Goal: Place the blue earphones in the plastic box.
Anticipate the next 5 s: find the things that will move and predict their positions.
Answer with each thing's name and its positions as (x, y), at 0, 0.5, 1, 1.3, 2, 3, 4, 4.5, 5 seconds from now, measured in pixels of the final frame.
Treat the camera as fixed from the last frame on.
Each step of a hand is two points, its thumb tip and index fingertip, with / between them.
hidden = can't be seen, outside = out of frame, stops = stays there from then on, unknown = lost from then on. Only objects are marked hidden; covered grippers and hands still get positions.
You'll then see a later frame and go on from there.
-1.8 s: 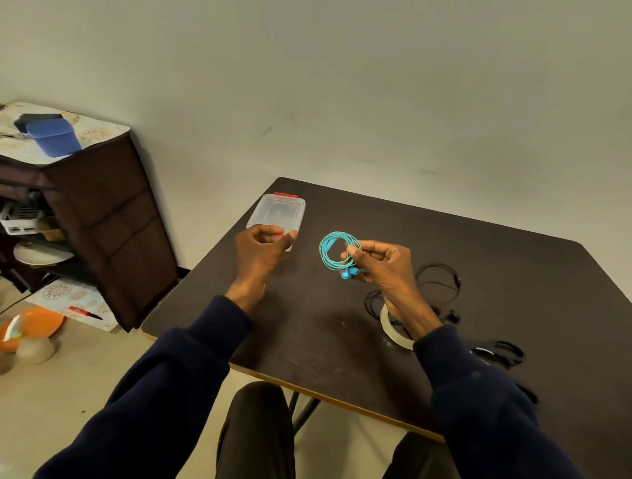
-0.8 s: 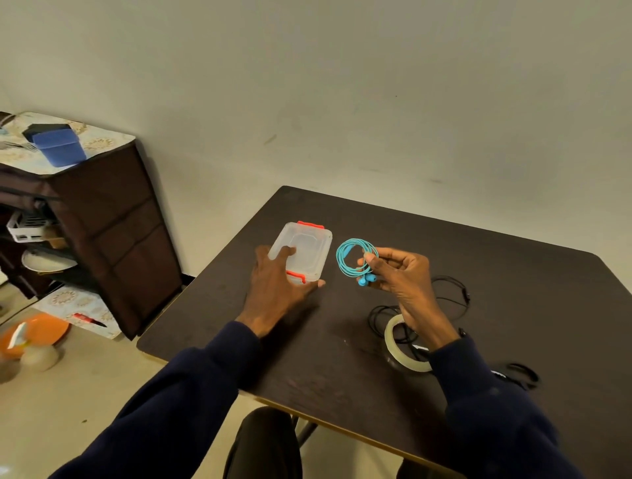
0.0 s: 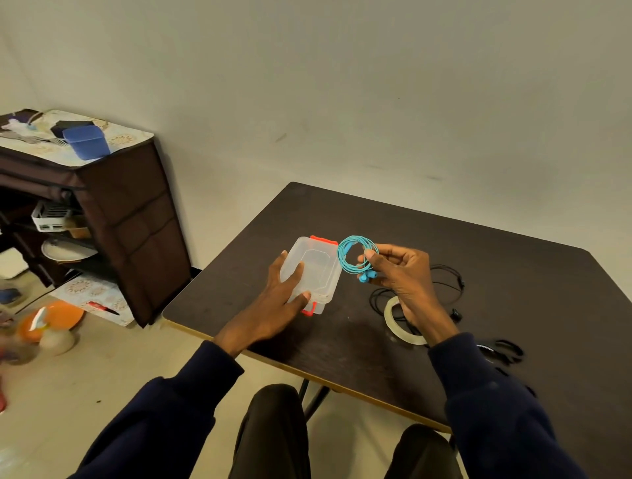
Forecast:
blue earphones: (357, 257) (364, 254) (368, 254) (368, 255) (398, 263) (395, 274) (336, 282) (333, 282) (328, 285)
clear plastic box with red latches: (311, 278) (312, 278) (316, 273) (318, 272) (344, 283) stops
clear plastic lid: (311, 270) (313, 271) (316, 267) (319, 263) (344, 271) (301, 238) (281, 267) stops
left hand: (309, 290)/(298, 257) (323, 259)/(315, 241) (332, 260)/(323, 231) (345, 261)/(313, 230) (345, 293)/(345, 251) (301, 232)/(303, 233) (264, 273)/(259, 273) (307, 270)/(300, 259) (314, 280)/(309, 266)
right hand: (367, 254)/(367, 247) (374, 252)/(374, 246) (379, 252)/(378, 246) (378, 253)/(377, 246) (408, 257)/(404, 256) (401, 264)/(400, 264) (339, 268)/(348, 271) (339, 278)/(347, 274) (336, 282)/(342, 275)

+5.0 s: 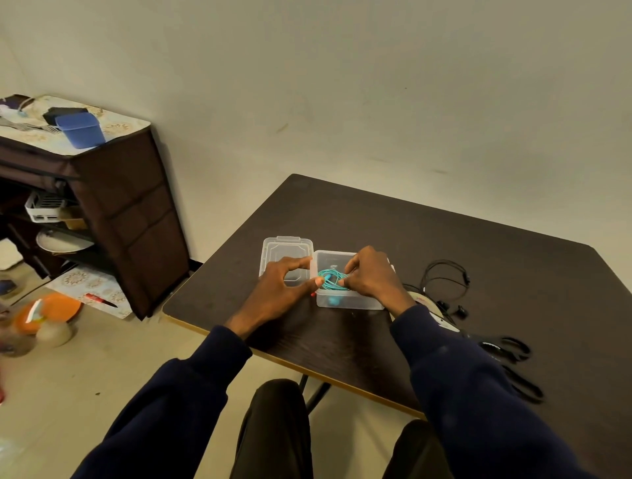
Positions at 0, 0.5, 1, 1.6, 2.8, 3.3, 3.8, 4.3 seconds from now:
blue earphones: (334, 281) (334, 282) (333, 283) (332, 285) (323, 262) stops
clear plastic box with red latches: (351, 281) (351, 281) (351, 280) (351, 281) (345, 280) (342, 278) (337, 273) (334, 255)
clear plastic lid: (286, 261) (286, 261) (286, 261) (286, 261) (282, 263) (277, 262) (272, 266) (268, 260)
left hand: (319, 276)/(314, 262) (320, 276)/(313, 260) (317, 278)/(312, 261) (319, 278)/(312, 261) (255, 273)/(251, 249) (263, 272)/(259, 251) (250, 270)/(252, 251) (237, 260)/(239, 245)
right hand: (341, 278)/(346, 271) (339, 267)/(344, 260) (336, 271)/(337, 262) (336, 275)/(336, 262) (377, 269)/(378, 273) (375, 268)/(377, 272) (370, 265)/(374, 270) (364, 247)/(369, 256)

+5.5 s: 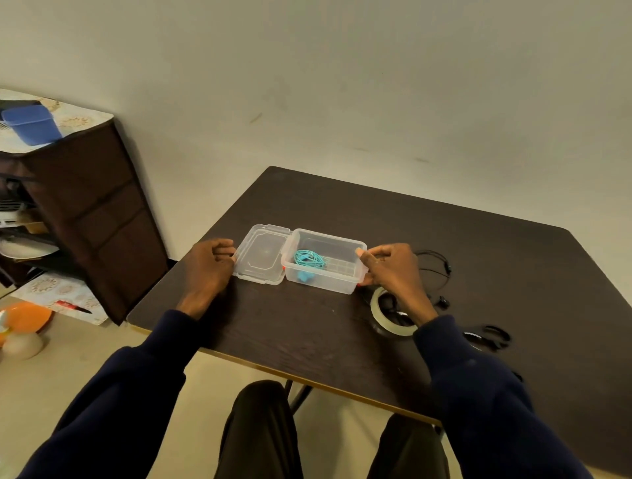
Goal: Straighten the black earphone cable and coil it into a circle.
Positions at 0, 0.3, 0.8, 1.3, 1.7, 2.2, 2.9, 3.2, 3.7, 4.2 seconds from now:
clear plastic box with red latches: (325, 261) (338, 265) stops
roll of tape: (396, 312) (396, 312) (405, 315) (399, 319) (361, 337) (370, 328) stops
black-handled scissors: (459, 334) (459, 334) (476, 339) (497, 352) (458, 362) (458, 353) stops
black earphones: (428, 278) (428, 278) (428, 278) (428, 278) (428, 278) (428, 278) (428, 278) (419, 285) (424, 282) (439, 292)
left hand: (228, 258)/(231, 244) (257, 251)/(251, 240) (392, 306)/(381, 300) (383, 310)/(370, 306) (345, 317)/(334, 308) (357, 301)/(344, 299) (385, 284)/(378, 287) (388, 281)/(380, 284) (385, 277)/(377, 281) (413, 276)/(411, 278)
right hand: (358, 252)/(362, 259) (420, 272)/(418, 268) (452, 344)/(448, 317) (472, 356)/(468, 332) (445, 367)/(440, 342) (442, 298)/(437, 294) (419, 309)/(414, 304) (407, 301)/(406, 299) (405, 299)/(402, 294) (442, 259)/(438, 250)

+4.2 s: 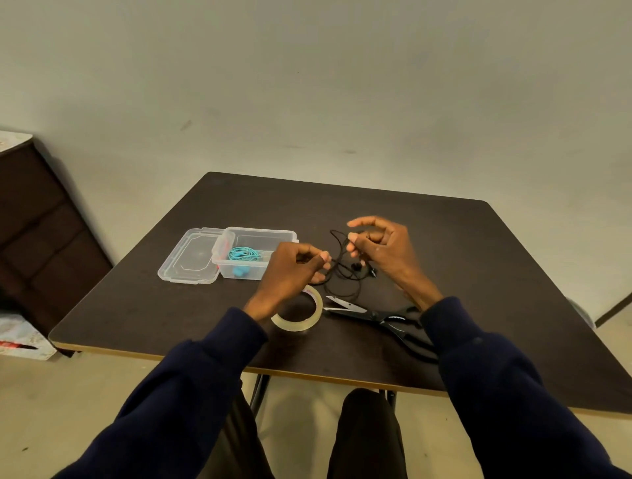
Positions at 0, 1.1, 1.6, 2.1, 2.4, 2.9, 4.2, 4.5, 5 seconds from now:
black earphones: (345, 264) (337, 254) (314, 262) (312, 266) (315, 265) (314, 237) (286, 241) (309, 276) (296, 273)
left hand: (327, 253)/(328, 257) (278, 214)/(286, 217) (285, 242)/(287, 255) (281, 269)/(250, 247) (309, 257)/(311, 257) (260, 218)/(267, 228) (217, 226)/(230, 236) (269, 280)/(271, 278) (303, 255)/(305, 257)
right hand: (352, 235)/(349, 228) (353, 235)/(347, 234) (322, 251)/(316, 246) (321, 256)/(317, 253) (312, 246)/(310, 242) (346, 242)/(343, 241) (334, 243)/(329, 243) (324, 243)/(318, 238) (303, 251)/(302, 247)

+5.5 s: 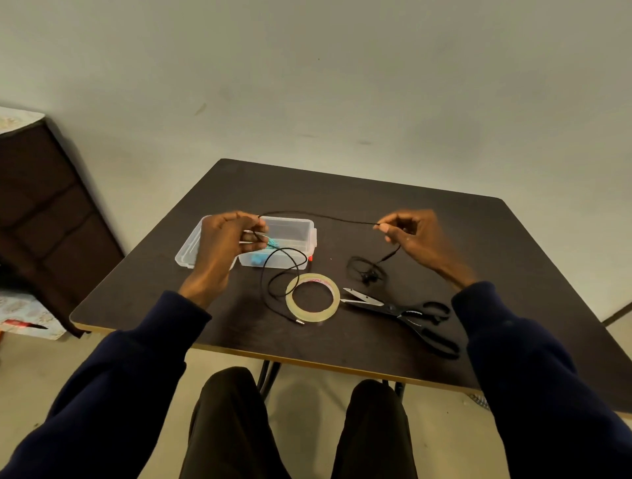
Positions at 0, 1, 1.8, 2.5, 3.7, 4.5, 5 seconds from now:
black earphones: (316, 219) (331, 203) (323, 257) (321, 246) (307, 272) (312, 272) (320, 268)
left hand: (254, 217)/(265, 221) (290, 188)/(300, 195) (335, 246)/(337, 244) (301, 239)/(308, 233) (299, 320)/(301, 312) (266, 244)/(273, 239) (302, 231)/(321, 230)
right hand: (381, 228)/(376, 228) (419, 211)/(414, 215) (339, 239)/(339, 231) (395, 240)/(391, 242) (374, 246)/(361, 231) (295, 243)/(285, 239) (311, 210)/(305, 207)

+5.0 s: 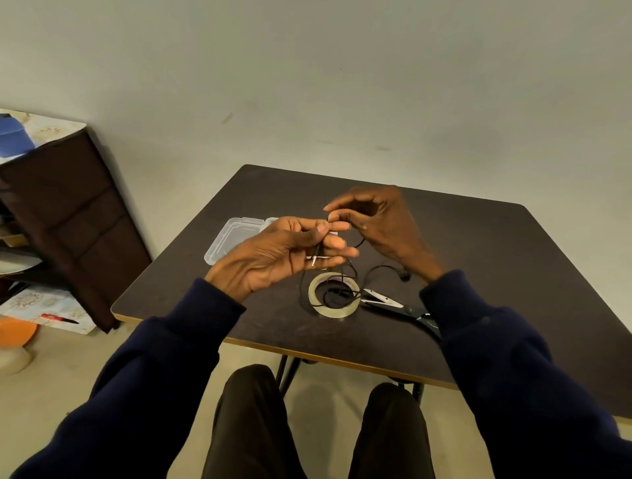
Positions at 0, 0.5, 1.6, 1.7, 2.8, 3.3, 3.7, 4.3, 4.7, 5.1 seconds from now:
black earphones: (344, 267) (331, 240) (330, 224) (331, 220) (341, 224) (332, 219) (323, 220) (319, 217) (313, 207) (328, 223)
left hand: (328, 231)/(346, 230) (322, 182)/(327, 166) (334, 187)/(343, 178) (339, 194)/(347, 185) (338, 204)/(350, 224) (331, 192)/(349, 190) (329, 198)/(338, 197) (314, 184)/(323, 196) (316, 188)/(327, 180) (329, 200)/(348, 226)
right hand: (336, 211)/(330, 208) (330, 243)/(318, 238) (332, 258)/(324, 240) (338, 251)/(331, 238) (344, 223)/(342, 221) (343, 224)/(334, 235) (320, 238)/(317, 235) (333, 207)/(324, 215) (312, 243)/(309, 245) (339, 212)/(335, 203)

